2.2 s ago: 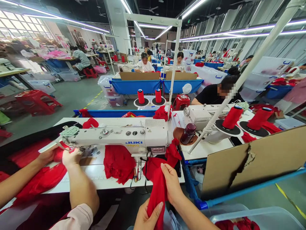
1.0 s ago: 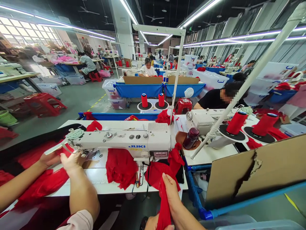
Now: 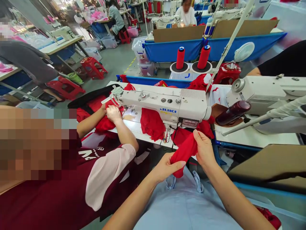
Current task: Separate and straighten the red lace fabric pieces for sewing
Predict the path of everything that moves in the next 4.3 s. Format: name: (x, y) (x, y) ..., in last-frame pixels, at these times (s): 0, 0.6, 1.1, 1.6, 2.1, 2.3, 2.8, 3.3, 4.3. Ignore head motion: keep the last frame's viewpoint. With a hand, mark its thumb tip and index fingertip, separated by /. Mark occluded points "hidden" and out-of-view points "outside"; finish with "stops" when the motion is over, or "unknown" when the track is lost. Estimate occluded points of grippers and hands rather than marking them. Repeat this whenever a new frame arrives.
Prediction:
red fabric piece: (184, 154) (184, 157) (173, 146) (179, 150) (176, 154) (176, 149) (172, 149) (180, 146) (172, 147)
left hand: (188, 164)/(181, 166) (186, 157)/(187, 160) (174, 133)/(175, 138) (170, 129)/(170, 135) (166, 129)/(166, 132) (166, 129)/(166, 131) (164, 130)/(164, 130) (174, 136)/(174, 138) (167, 132)/(165, 134)
right hand: (193, 131)/(193, 135) (188, 131)/(189, 136) (187, 161)/(175, 152) (180, 156)/(179, 146) (171, 167)/(178, 176) (173, 159)/(171, 159) (174, 152)/(174, 156) (180, 145)/(179, 143) (170, 158)/(177, 169)

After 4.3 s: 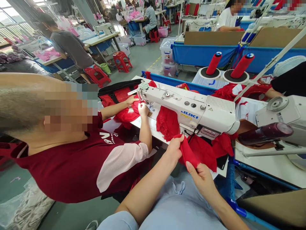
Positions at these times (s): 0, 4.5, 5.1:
red fabric piece: (188, 152) (151, 157) (153, 152)
left hand: (184, 136)/(182, 137) (151, 156)/(150, 158) (153, 153)/(154, 154)
right hand: (186, 163)/(190, 176) (160, 165)/(161, 168) (157, 164)/(159, 167)

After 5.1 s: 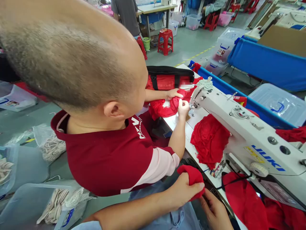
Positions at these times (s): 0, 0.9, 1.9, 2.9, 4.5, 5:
red fabric piece: (194, 178) (209, 194) outside outside hidden hidden
left hand: (205, 190)/(200, 188) (228, 207)/(216, 202) outside outside unknown

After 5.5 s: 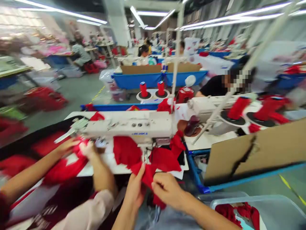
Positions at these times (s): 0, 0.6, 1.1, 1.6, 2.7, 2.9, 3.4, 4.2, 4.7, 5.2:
red fabric piece: (149, 177) (145, 183) (145, 183) (145, 183) (154, 174) (152, 174) (151, 177) (149, 182) (150, 177) (152, 176)
left hand: (148, 161)/(148, 164) (139, 163)/(141, 166) unknown

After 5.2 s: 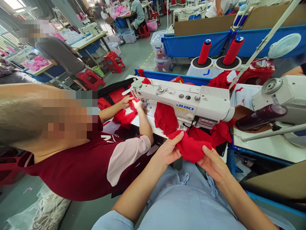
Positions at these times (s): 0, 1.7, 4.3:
red fabric piece: (191, 148) (176, 152) (190, 143)
left hand: (183, 134)/(184, 135) (171, 124)/(170, 129) (150, 84)/(146, 79)
right hand: (202, 146)/(198, 142) (179, 165)/(185, 177) (201, 155)/(196, 144)

